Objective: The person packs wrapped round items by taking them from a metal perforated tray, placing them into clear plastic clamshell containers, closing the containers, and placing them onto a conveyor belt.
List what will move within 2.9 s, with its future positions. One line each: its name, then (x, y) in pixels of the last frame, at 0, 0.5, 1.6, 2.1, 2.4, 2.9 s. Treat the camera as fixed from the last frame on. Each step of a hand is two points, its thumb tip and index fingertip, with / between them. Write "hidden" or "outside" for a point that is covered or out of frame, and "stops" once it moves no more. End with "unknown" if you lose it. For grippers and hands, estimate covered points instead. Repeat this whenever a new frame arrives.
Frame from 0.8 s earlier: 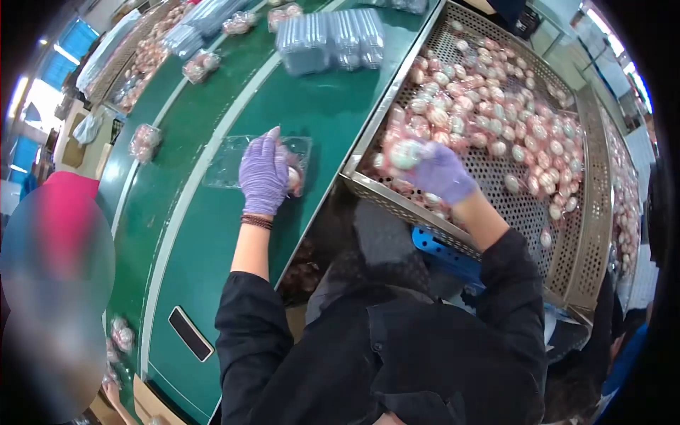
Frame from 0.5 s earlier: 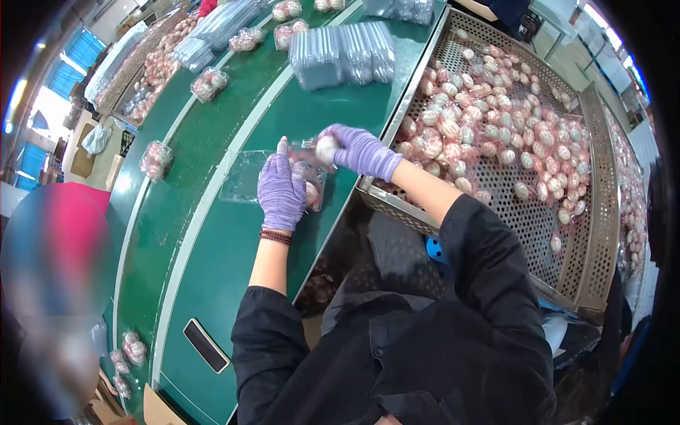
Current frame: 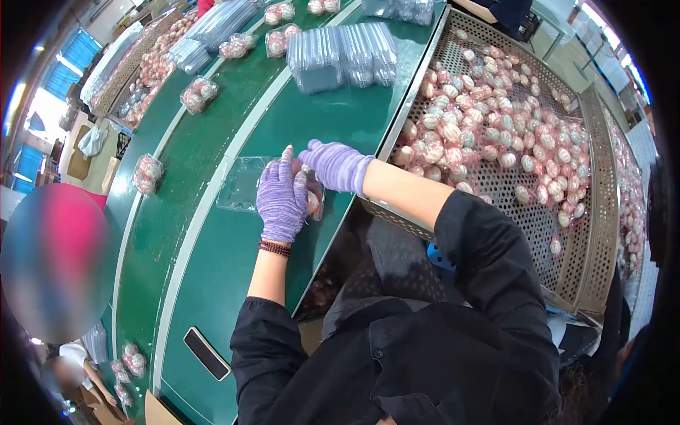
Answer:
left hand: (302, 175)/(286, 149) (302, 175)/(301, 163) (332, 162)/(321, 142) (340, 149)/(329, 137) (343, 138)/(332, 127) (344, 121)/(336, 113)
right hand: (312, 176)/(305, 162) (337, 205)/(339, 151) (336, 183)/(331, 137) (343, 179)/(341, 135) (346, 168)/(343, 122) (346, 152)/(340, 100)

